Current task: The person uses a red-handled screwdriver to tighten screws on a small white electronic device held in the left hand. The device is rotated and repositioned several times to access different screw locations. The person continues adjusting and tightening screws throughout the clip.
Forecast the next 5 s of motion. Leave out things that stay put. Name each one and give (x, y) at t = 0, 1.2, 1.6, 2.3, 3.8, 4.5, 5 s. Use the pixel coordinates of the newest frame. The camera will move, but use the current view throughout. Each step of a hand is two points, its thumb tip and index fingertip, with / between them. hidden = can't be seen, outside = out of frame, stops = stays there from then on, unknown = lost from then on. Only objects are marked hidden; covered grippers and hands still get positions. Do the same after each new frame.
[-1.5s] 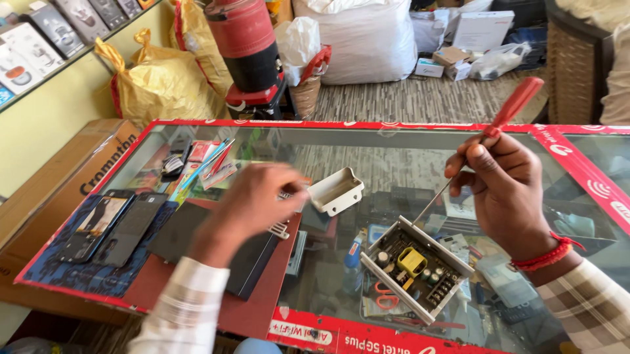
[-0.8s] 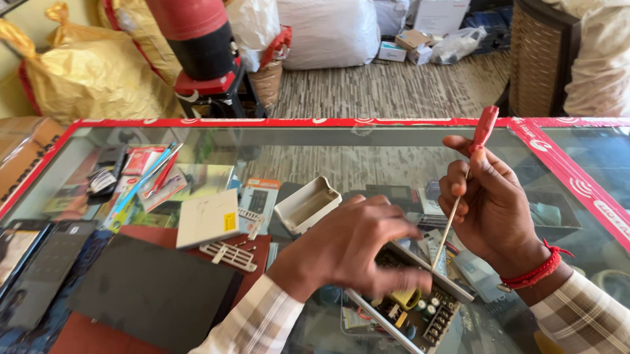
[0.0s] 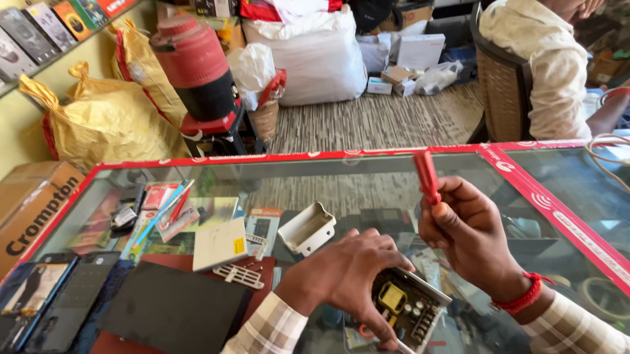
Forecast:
red-handled screwdriver: (433, 206) (457, 180) (473, 191) (472, 211) (466, 214) (464, 221) (478, 211)
white open power supply with circuit board: (397, 303) (390, 280) (391, 275) (387, 254) (384, 246) stops
left hand: (386, 351)/(408, 269) (402, 338)/(402, 253) (397, 322)/(405, 249) (407, 313)/(389, 225) (370, 295)/(374, 220) (375, 292)/(377, 218) (373, 298)/(373, 220)
right hand: (443, 203)/(431, 188) (468, 158)/(432, 157) (494, 169)/(461, 157) (495, 186)/(469, 179) (489, 197)/(475, 190) (476, 207)/(469, 201) (507, 193)/(492, 186)

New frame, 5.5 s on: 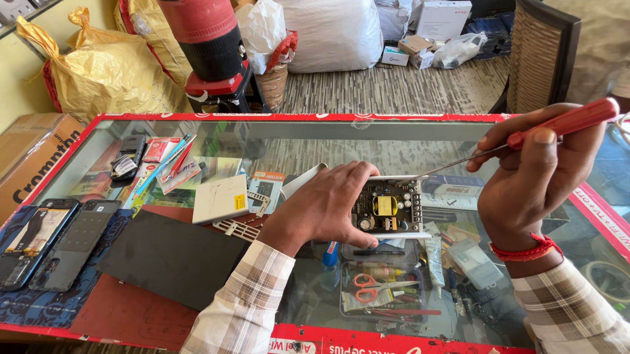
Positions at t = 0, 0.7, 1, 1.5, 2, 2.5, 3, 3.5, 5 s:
red-handled screwdriver: (509, 146) (529, 136) (515, 141) (519, 139) (511, 140) (532, 132) (496, 151) (475, 167) (513, 138)
white open power supply with circuit board: (388, 206) (388, 212) (389, 211) (393, 216) (395, 224) (392, 224) (387, 225) stops
left hand: (372, 247)/(371, 176) (371, 253)/(387, 177) (394, 227)/(389, 178) (395, 215)/(389, 191) (397, 235)/(393, 206) (390, 203)/(385, 197) (378, 195)/(376, 196) (375, 193)/(378, 190) (385, 194)/(380, 193)
right hand: (550, 126)/(533, 125) (584, 118)/(563, 119) (575, 115)/(552, 116) (583, 112)/(552, 113) (568, 110)/(538, 106) (594, 118)/(561, 116) (532, 146)/(521, 125) (504, 171)/(504, 139) (564, 110)/(535, 113)

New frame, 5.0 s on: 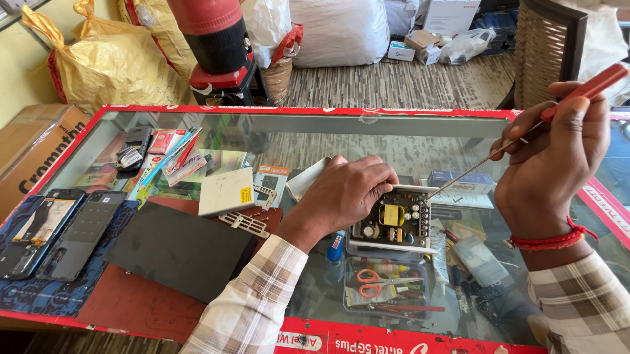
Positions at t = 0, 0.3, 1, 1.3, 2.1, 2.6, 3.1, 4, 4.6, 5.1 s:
red-handled screwdriver: (527, 133) (521, 137) (509, 138) (510, 138) (502, 131) (500, 133) (497, 135) (506, 133) stops
white open power supply with circuit board: (394, 218) (387, 221) (382, 233) (382, 231) (381, 229) (381, 228) (381, 229) (390, 227) (394, 217) (391, 217)
left hand: (394, 188)/(389, 186) (395, 189)/(395, 188) (396, 199)/(392, 193) (369, 157)/(360, 166) (362, 183)/(359, 180) (363, 188)/(360, 182) (363, 190)/(360, 186) (364, 188)/(363, 188) (383, 193)/(381, 190) (381, 229)/(385, 204)
right hand: (580, 104)/(549, 107) (572, 104)/(540, 112) (558, 101)/(533, 104) (558, 103)/(529, 109) (548, 104)/(523, 110) (546, 105)/(522, 112) (543, 105)/(520, 112) (552, 105)/(528, 109) (548, 103)/(524, 106) (546, 102)/(524, 107)

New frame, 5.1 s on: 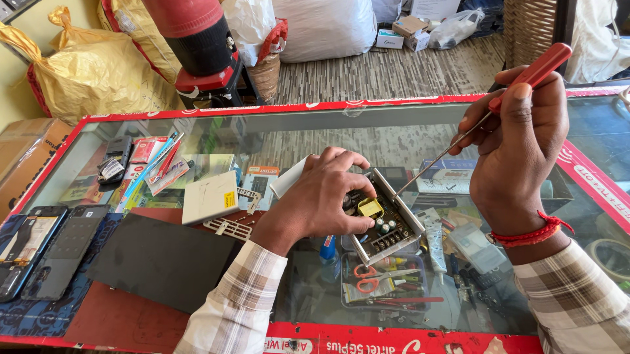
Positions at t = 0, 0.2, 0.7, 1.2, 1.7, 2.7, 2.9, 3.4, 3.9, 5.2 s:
red-handled screwdriver: (483, 120) (484, 120) (480, 131) (428, 168) (419, 173) (408, 174) (407, 173) (398, 174) (400, 173) (398, 180)
left hand: (365, 228)/(369, 202) (365, 228)/(368, 202) (368, 201)/(362, 171) (370, 225)/(368, 189) (377, 247)/(375, 190) (379, 244)/(380, 195) (378, 244)/(378, 194) stops
right hand: (525, 86)/(503, 91) (525, 86)/(501, 92) (519, 96)/(494, 102) (457, 147)/(427, 134) (439, 154)/(410, 134) (430, 164)/(403, 139) (413, 168)/(393, 135) (416, 158)/(399, 136) (402, 166)/(392, 133) (411, 175)/(400, 139)

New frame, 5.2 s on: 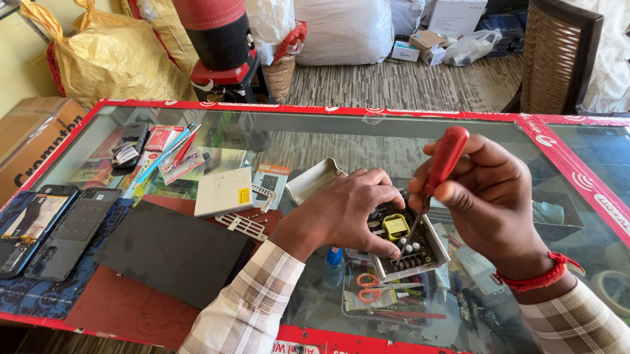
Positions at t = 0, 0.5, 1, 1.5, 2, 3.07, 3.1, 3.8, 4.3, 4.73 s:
red-handled screwdriver: (428, 195) (426, 191) (423, 190) (425, 194) (424, 191) (426, 205) (425, 207) (424, 216) (444, 198) (444, 201)
white open power supply with circuit board: (400, 232) (399, 232) (401, 232) (400, 233) (400, 234) (398, 241) (397, 241) (398, 246) stops
left hand: (391, 258)/(395, 209) (392, 258)/(396, 208) (393, 257)/(398, 205) (391, 258)/(398, 207) (392, 260)/(399, 209) (389, 264)/(399, 210) (388, 264)/(399, 210) (388, 269)/(396, 188) (394, 271)/(412, 190) (394, 272)/(411, 188)
right hand: (444, 191)/(433, 153) (444, 188)/(435, 142) (440, 183)/(423, 141) (427, 190)/(421, 141) (439, 183)/(424, 138) (436, 199)/(429, 149) (439, 201)/(433, 148) (441, 206)/(417, 175) (465, 185)/(439, 150) (466, 189)/(436, 155)

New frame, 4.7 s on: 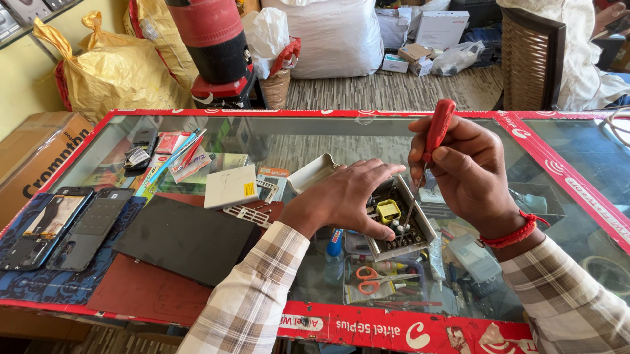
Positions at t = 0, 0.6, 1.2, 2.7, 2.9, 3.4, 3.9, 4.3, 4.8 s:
red-handled screwdriver: (425, 165) (424, 163) (422, 168) (434, 184) (433, 174) (439, 175) (429, 172) (443, 175) (435, 172)
right hand: (441, 152)/(417, 129) (438, 150)/(416, 127) (428, 165)/(413, 134) (470, 162)/(450, 147) (465, 149)/(443, 142) (475, 142)/(446, 128) (478, 130)/(430, 154) (511, 128)/(444, 139) (481, 134)/(438, 136)

